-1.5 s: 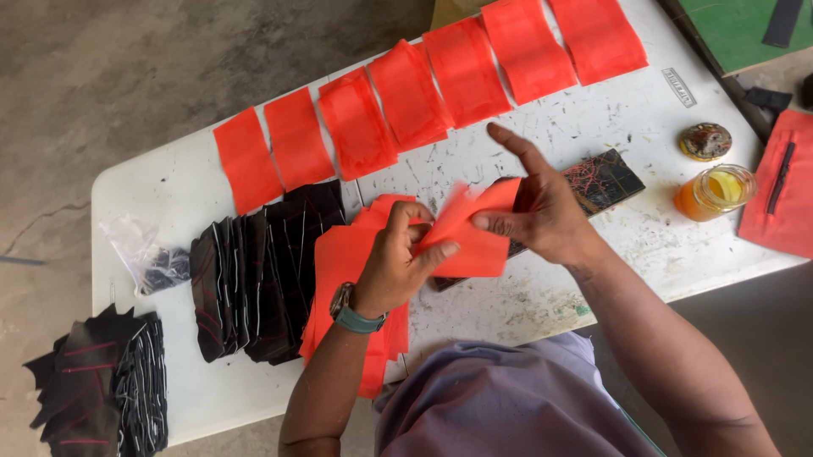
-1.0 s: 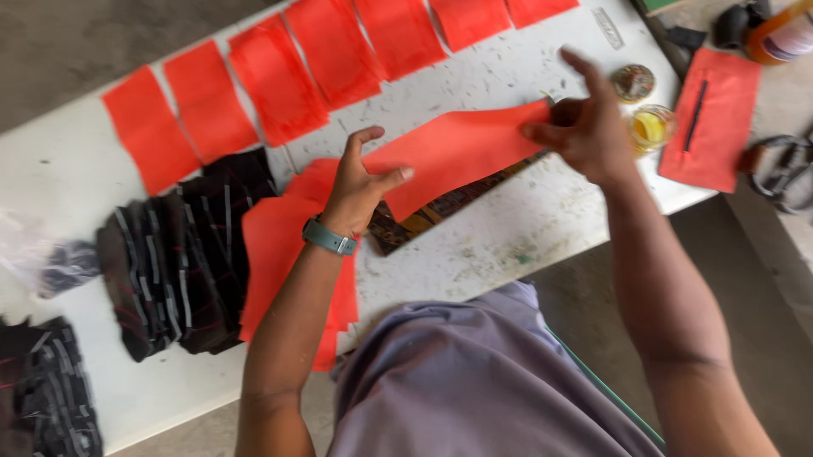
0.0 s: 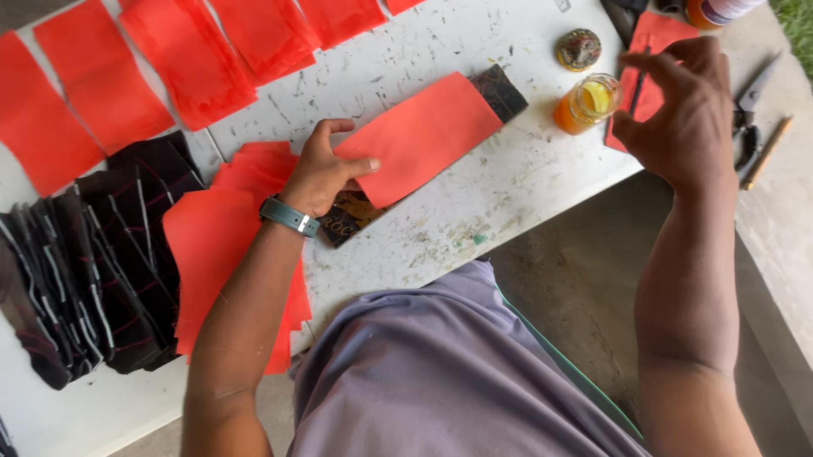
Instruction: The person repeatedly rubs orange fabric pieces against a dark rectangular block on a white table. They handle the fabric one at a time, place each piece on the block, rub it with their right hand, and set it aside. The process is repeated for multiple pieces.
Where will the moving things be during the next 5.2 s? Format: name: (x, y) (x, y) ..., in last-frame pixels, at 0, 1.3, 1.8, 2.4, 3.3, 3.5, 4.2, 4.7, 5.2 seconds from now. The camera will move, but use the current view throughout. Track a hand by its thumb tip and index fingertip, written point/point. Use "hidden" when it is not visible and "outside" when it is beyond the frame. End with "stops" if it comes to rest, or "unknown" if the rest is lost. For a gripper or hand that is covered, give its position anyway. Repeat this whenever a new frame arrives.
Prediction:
orange fabric piece: (419, 138) (413, 138) (416, 137) (418, 138) (426, 139) (421, 139) (439, 131) (421, 160) (618, 150)
left hand: (371, 166)/(347, 128) (365, 176)/(334, 123) (368, 176)/(337, 125) (365, 174)/(336, 126) (368, 168)/(341, 123) (365, 166)/(339, 123) (465, 83)/(449, 66) (483, 124)/(491, 126) (586, 142)/(577, 136)
right hand: (609, 116)/(620, 65) (497, 195)/(497, 116) (424, 263)/(383, 196) (479, 194)/(473, 123) (445, 218)/(406, 176) (447, 203)/(412, 167) (526, 141)/(511, 106) (598, 126)/(600, 85) (606, 125)/(604, 91)

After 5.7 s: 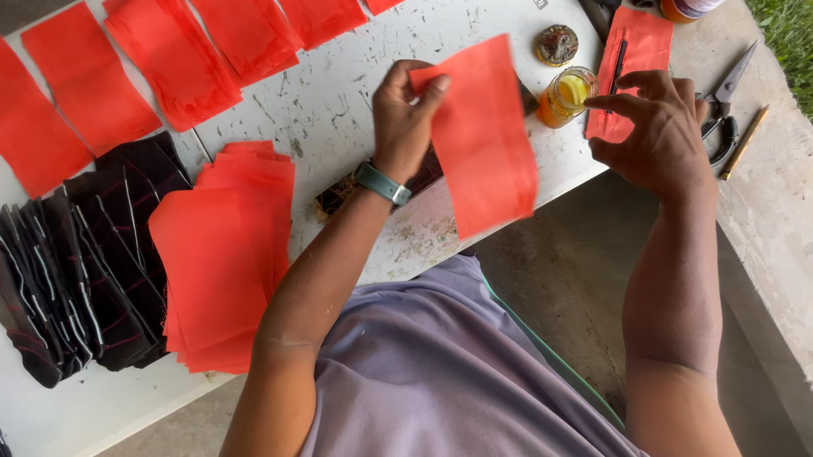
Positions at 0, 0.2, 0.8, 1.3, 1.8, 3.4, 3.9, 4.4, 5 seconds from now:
orange fabric piece: (483, 135) (423, 113) (402, 106) (411, 112) (409, 108) (516, 52) (451, 104) (412, 137) (401, 141)
left hand: (444, 74)/(437, 68) (387, 65)/(379, 58) (355, 63)/(344, 55) (362, 61)/(334, 44) (343, 55)/(354, 50) outside (427, 142)/(413, 115) (381, 183)/(368, 159) (372, 192)/(353, 153)
right hand: (600, 145)/(595, 106) (578, 167)/(586, 106) (469, 223)/(465, 152) (451, 230)/(440, 154) (458, 219)/(433, 167) (577, 131)/(586, 91) (581, 132)/(593, 89) (580, 143)/(592, 105) (459, 234)/(444, 150)

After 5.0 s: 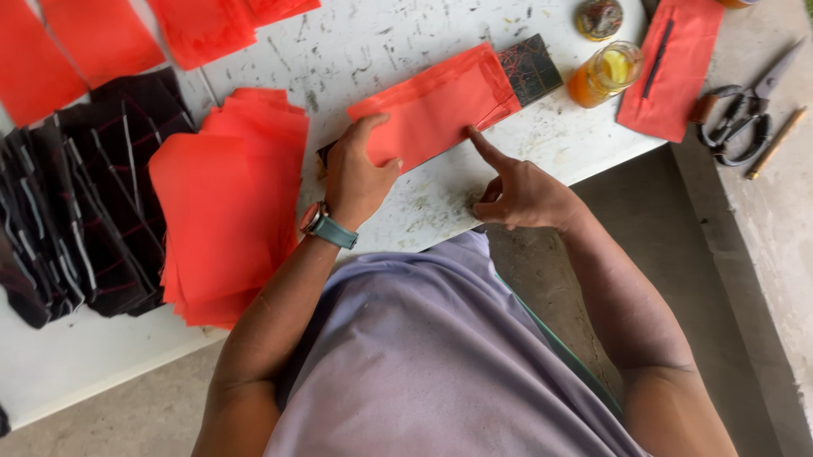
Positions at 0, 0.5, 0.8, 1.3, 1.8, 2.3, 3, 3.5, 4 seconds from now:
orange fabric piece: (436, 109) (438, 119) (425, 124) (442, 117) (445, 113) (440, 119) (444, 118) (450, 121) (443, 119)
left hand: (398, 160)/(384, 116) (386, 147)/(366, 104) (384, 152)/(356, 108) (399, 139)/(369, 96) (395, 139)/(364, 93) (387, 143)/(356, 91) stops
right hand: (486, 212)/(479, 123) (430, 225)/(402, 166) (576, 119)/(585, 83) (620, 108)/(619, 88) (623, 89)/(641, 66) (505, 186)/(499, 113) (423, 236)/(408, 151) (459, 209)/(418, 163) (542, 156)/(527, 116)

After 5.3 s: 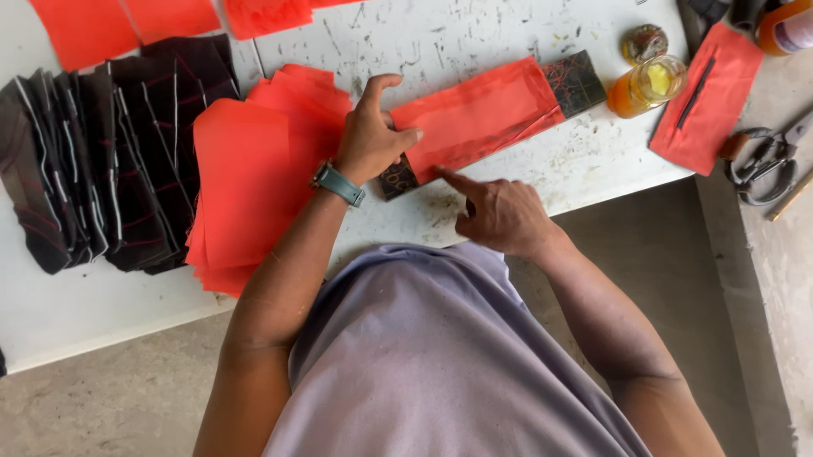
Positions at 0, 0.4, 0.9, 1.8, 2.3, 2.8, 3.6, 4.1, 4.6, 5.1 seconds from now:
orange fabric piece: (476, 119) (476, 114) (484, 121) (473, 119) (479, 120) (495, 127) (607, 131) (479, 84) (478, 77) (473, 77)
left hand: (414, 131)/(394, 78) (415, 130)/(395, 76) (492, 101)/(476, 35) (494, 95)/(503, 28) (509, 94)/(525, 17) (533, 91)/(562, 48) (599, 80)/(575, 1) (455, 24)/outside (457, 23)/outside (445, 16)/outside
right hand: (472, 208)/(439, 157) (478, 191)/(438, 157) (665, 123)/(690, 79) (511, 204)/(507, 125) (460, 221)/(429, 171) (592, 130)/(624, 51) (652, 121)/(680, 79) (636, 127)/(658, 92) (652, 125)/(675, 84) (682, 141)/(700, 105)

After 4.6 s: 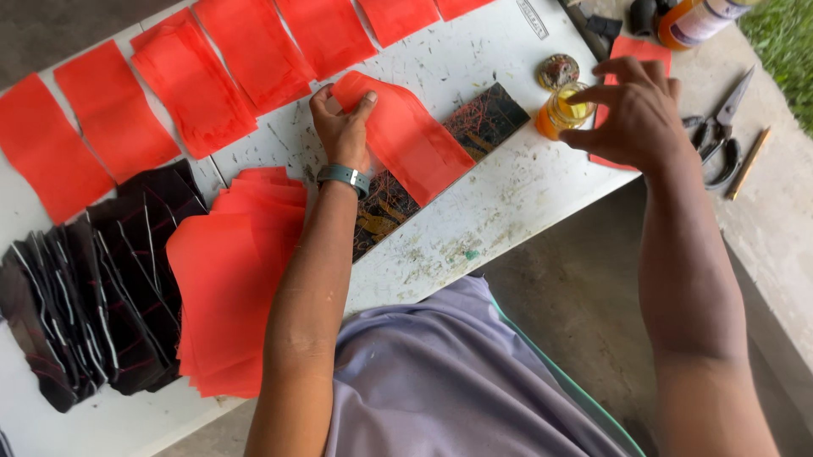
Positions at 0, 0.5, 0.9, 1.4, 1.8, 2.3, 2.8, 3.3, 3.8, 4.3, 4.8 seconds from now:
orange fabric piece: (404, 137) (403, 137) (400, 135) (401, 132) (399, 132) (398, 134) (399, 135) (403, 133) (404, 131) (184, 146) (109, 115)
left hand: (370, 100)/(335, 88) (363, 95)/(330, 87) (354, 94)/(320, 86) (355, 94)/(320, 87) (356, 94)/(320, 85) (356, 97)/(320, 87) (356, 95)/(320, 86) (361, 96)/(323, 85) (388, 104)/(345, 54) (126, 129)/outside (66, 71)/outside
right hand: (561, 145)/(571, 107) (588, 155)/(590, 122) (460, 233)/(447, 164) (447, 222)/(424, 170) (564, 140)/(564, 116) (475, 212)/(464, 143) (431, 241)/(406, 177) (467, 205)/(443, 172) (472, 174)/(480, 109) (462, 160)/(478, 111) (450, 157)/(475, 92)

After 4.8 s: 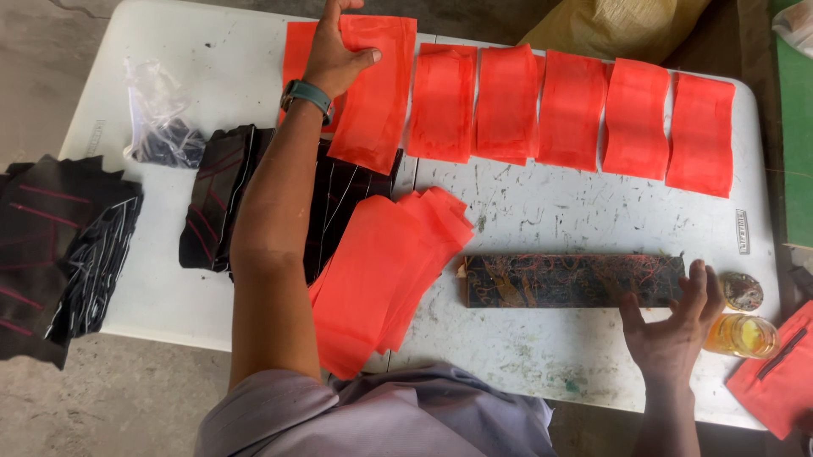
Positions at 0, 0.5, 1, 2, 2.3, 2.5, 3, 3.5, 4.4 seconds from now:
orange fabric piece: (365, 277) (365, 277) (365, 277) (491, 265) (585, 267) (586, 287) (607, 283) (588, 285) (588, 280)
left hand: (376, 51)/outside (377, 48)/outside (376, 146)/(351, 137) (469, 286)/(472, 217) (535, 269)/(535, 217) (544, 274)/(545, 223) (572, 278)/(576, 229) (541, 277)/(538, 229) (538, 296)/(537, 243)
right hand: (628, 293)/(703, 259) (630, 293)/(684, 260) (520, 261)/(541, 220) (561, 254)/(605, 202) (672, 272)/(726, 243) (660, 292)/(704, 269) (677, 299)/(724, 273) (673, 308)/(731, 277) (797, 391)/outside

